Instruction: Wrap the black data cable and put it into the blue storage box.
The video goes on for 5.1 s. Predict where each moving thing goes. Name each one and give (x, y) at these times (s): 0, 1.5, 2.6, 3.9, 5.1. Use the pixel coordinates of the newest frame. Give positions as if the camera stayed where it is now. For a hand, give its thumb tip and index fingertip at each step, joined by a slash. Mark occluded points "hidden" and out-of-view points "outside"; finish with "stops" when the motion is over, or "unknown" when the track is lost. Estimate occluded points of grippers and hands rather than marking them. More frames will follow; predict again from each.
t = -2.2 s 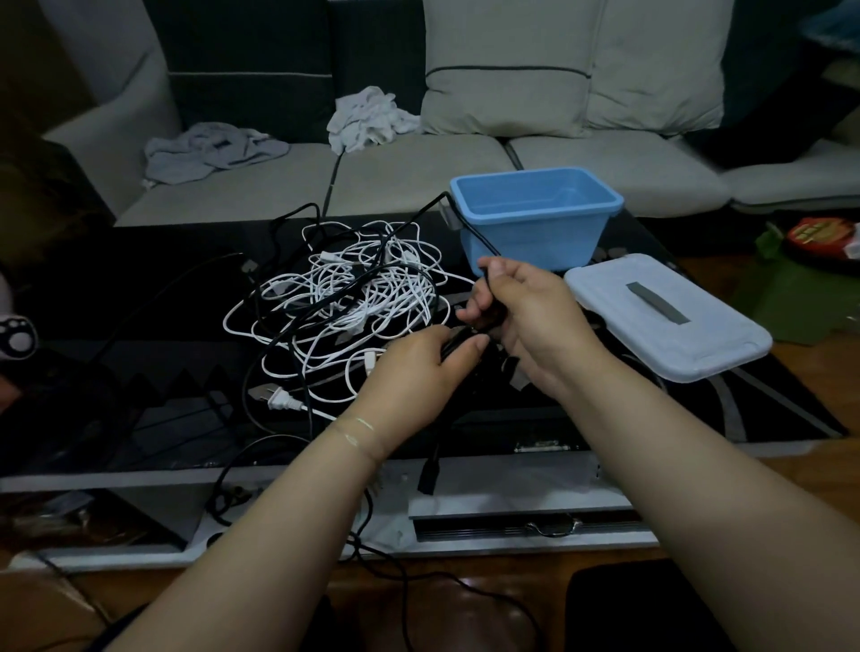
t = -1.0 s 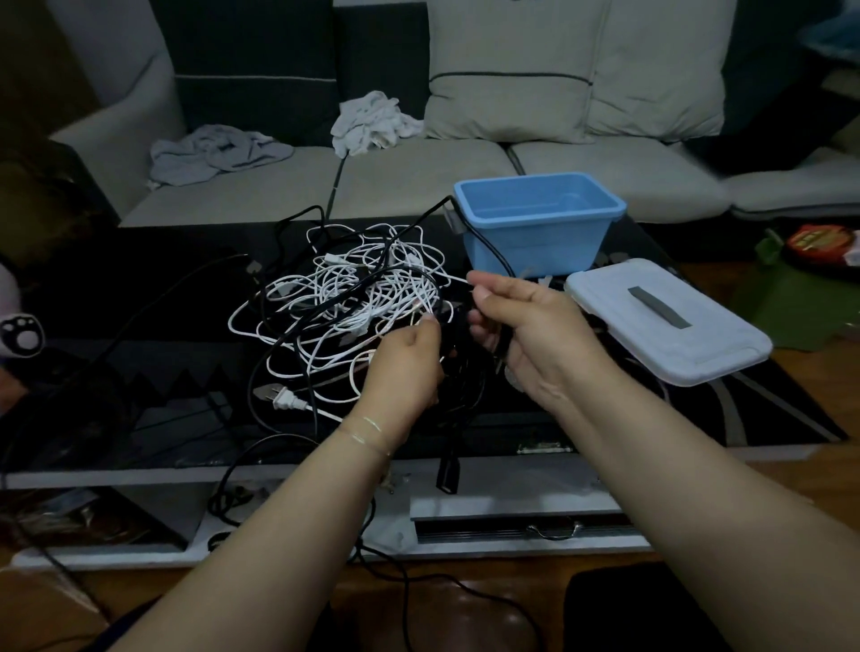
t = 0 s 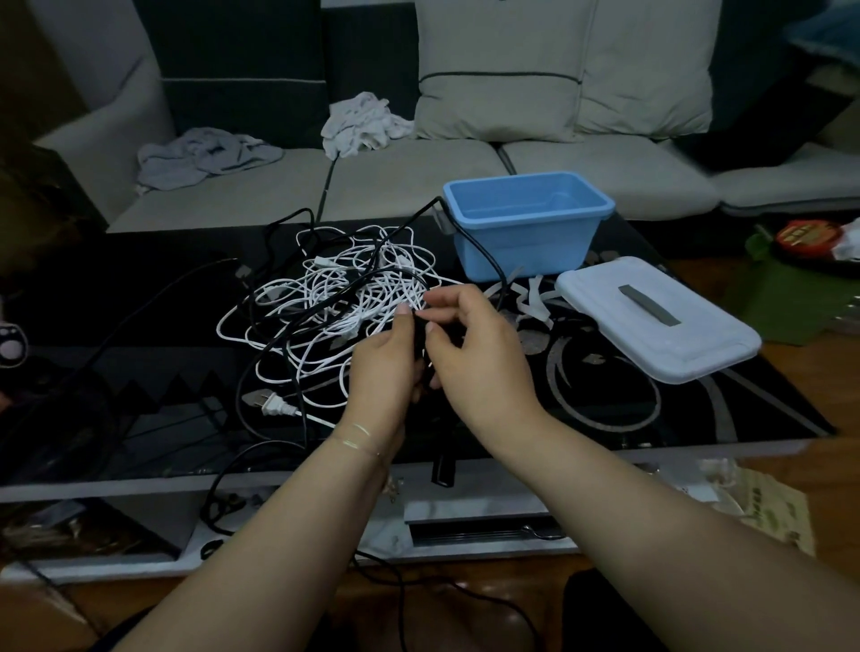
coiled black data cable: (427, 360) (452, 375) (469, 374) (469, 369) (446, 372)
left hand: (408, 306)/(420, 347) (465, 319)/(427, 371) (493, 370)/(465, 345) (475, 359)/(470, 378) (443, 330)/(458, 349)
right hand: (425, 323)/(418, 298) (452, 382)/(436, 370) (450, 350)/(440, 321) (456, 334)/(467, 308) (434, 330)/(434, 291)

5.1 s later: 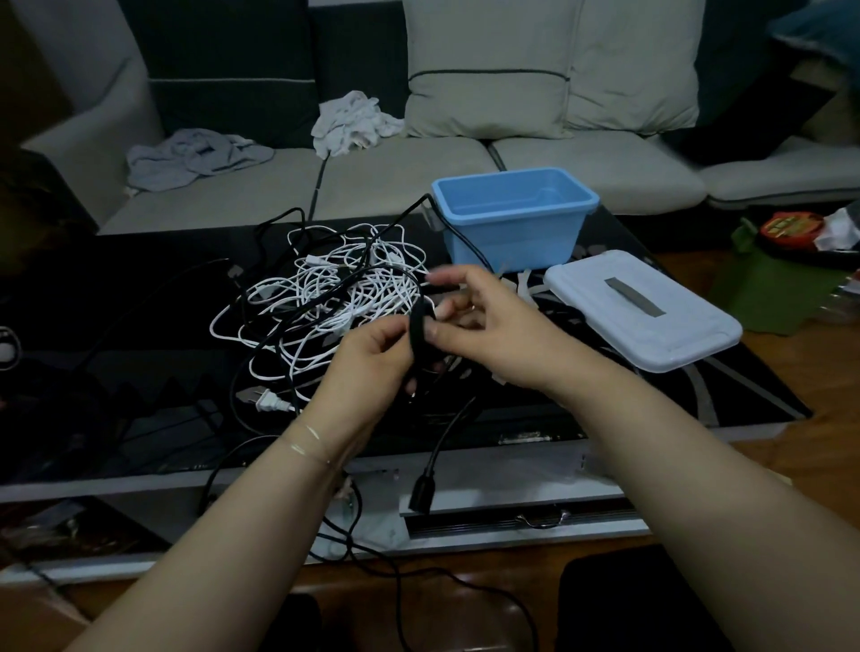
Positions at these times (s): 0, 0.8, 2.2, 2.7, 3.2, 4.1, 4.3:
coiled black data cable: (433, 363) (432, 354) (412, 369) (419, 354) (415, 361) (439, 361) (423, 353)
black cable tie strap: (421, 329) (419, 325) (405, 336) (406, 299) (403, 309) hidden hidden
left hand: (429, 322)/(443, 340) (394, 280)/(434, 296) (391, 354)/(391, 296) (421, 314)/(422, 315) (411, 316)/(433, 299) (424, 318)/(430, 292) (408, 313)/(410, 300)
right hand: (420, 323)/(420, 285) (421, 303)/(432, 286) (408, 320)/(413, 310) (426, 314)/(437, 293) (419, 323)/(426, 298) (436, 307)/(426, 301) (422, 405)/(413, 292)

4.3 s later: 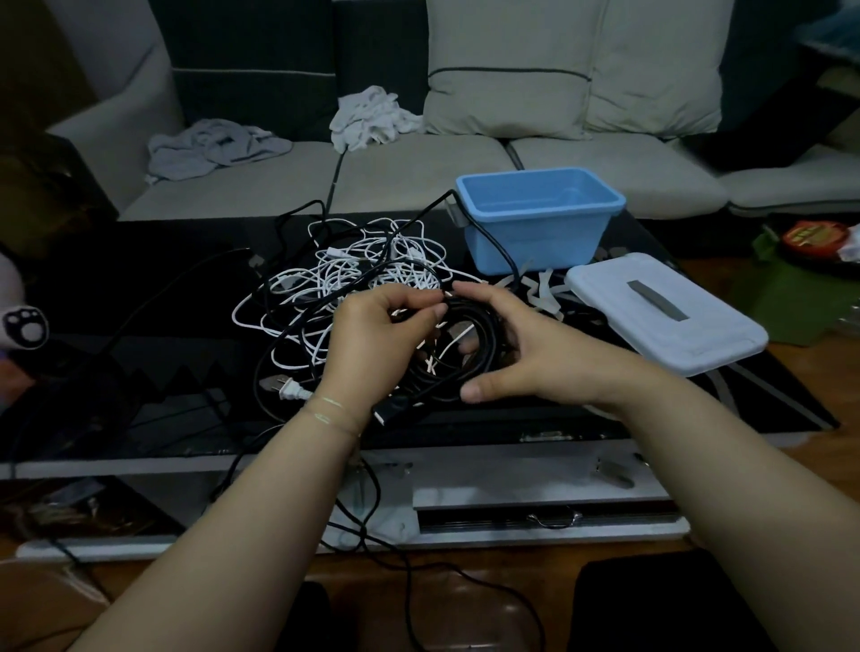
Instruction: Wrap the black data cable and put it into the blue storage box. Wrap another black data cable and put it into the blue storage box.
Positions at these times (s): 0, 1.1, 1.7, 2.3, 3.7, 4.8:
coiled black data cable: (454, 347) (511, 157) hidden hidden hidden hidden
long black USB cable: (387, 551) (387, 551) (387, 551) (387, 551) (387, 551) (340, 497)
kinked black cable: (445, 198) (445, 198) (445, 198) (445, 198) (465, 214) (449, 198)
left hand: (439, 307)/(443, 294) (417, 252)/(427, 260) (390, 258)/(400, 263) (413, 317)/(414, 316) (354, 286)/(363, 326) (280, 393)/(247, 350)
right hand: (456, 398)/(446, 286) (493, 167)/(531, 166) (490, 185)/(523, 211) (453, 324)/(468, 320) (407, 326)/(425, 253) (286, 485)/(306, 451)

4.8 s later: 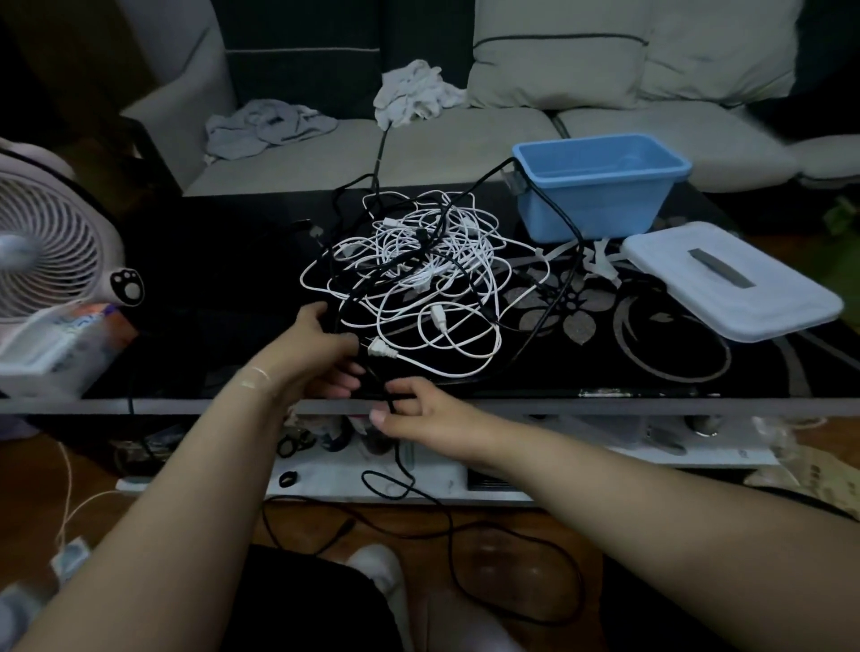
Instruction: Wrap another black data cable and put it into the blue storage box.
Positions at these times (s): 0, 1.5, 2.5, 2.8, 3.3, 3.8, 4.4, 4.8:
long black USB cable: (396, 450) (557, 406) (543, 415) (631, 503) (607, 363) (573, 292) (515, 319) (475, 369)
left hand: (358, 343)/(326, 305) (496, 299)/(468, 319) (562, 309)/(552, 320) (630, 447)/(684, 430) (544, 278)/(523, 323) (461, 229)/(475, 248) (407, 232)/(436, 215) (473, 254)/(487, 219)
right hand: (370, 420)/(381, 396) (589, 252)/(575, 287) (606, 275)/(546, 341) (555, 363)/(546, 398) (600, 313)/(587, 323) (621, 276)/(621, 320) (548, 351)/(541, 368) (523, 393)/(508, 388)

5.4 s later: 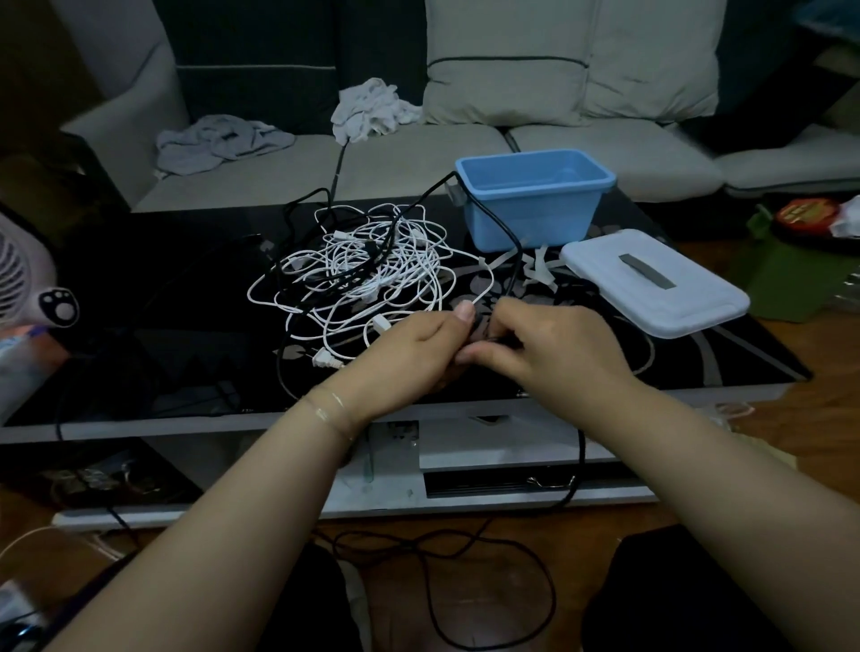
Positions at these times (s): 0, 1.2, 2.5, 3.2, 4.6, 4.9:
long black USB cable: (464, 363) (462, 350) (432, 326) (464, 352) (438, 328) (427, 338)
left hand: (475, 301)/(470, 362) (461, 291)/(515, 306) (462, 331)/(476, 273) (460, 274)/(457, 344) (417, 261)/(471, 263) (421, 253)/(449, 250)
right hand: (456, 347)/(493, 332) (489, 299)/(469, 316) (466, 400)/(441, 391) (488, 301)/(481, 333) (454, 339)/(442, 346) (430, 372)/(415, 372)

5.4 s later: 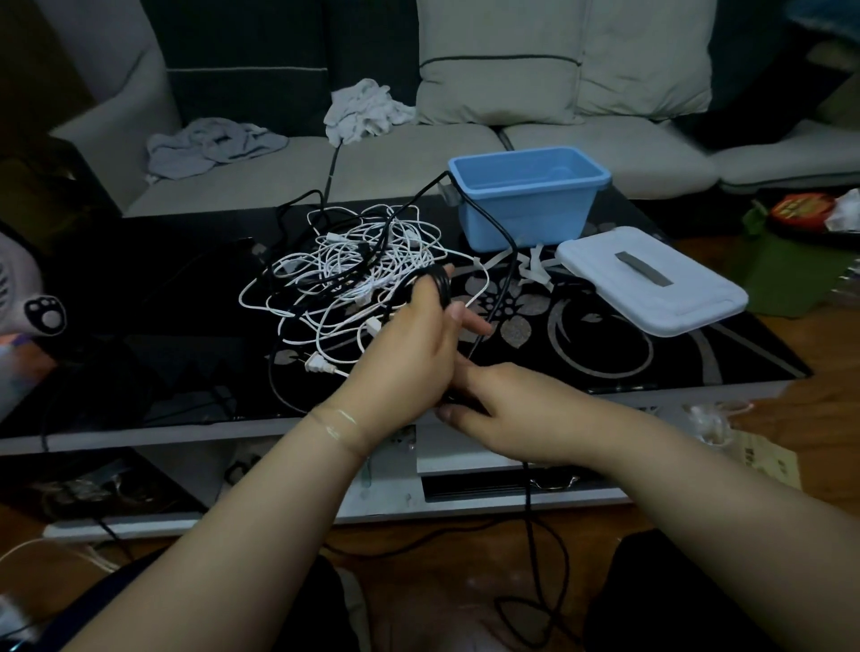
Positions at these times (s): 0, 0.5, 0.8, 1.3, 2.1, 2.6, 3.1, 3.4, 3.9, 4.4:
long black USB cable: (427, 323) (469, 369) (461, 363) (454, 338) (409, 327) (431, 340) (470, 372) (461, 381) (437, 315) (414, 314)
left hand: (464, 302)/(462, 279) (487, 318)/(483, 377) (475, 305)/(462, 353) (433, 277)/(499, 292) (407, 255)/(426, 254) (481, 326)/(453, 330) (496, 317)/(520, 375) (489, 334)/(514, 384) (418, 252)/(488, 269) (376, 252)/(433, 248)
right hand: (432, 408)/(423, 395) (474, 339)/(483, 316) (495, 304)/(471, 337) (487, 312)/(473, 343) (429, 419)/(411, 374) (458, 395)/(466, 404) (480, 335)/(486, 326) (488, 332)/(478, 338) (487, 307)/(472, 326) (463, 342)/(439, 351)

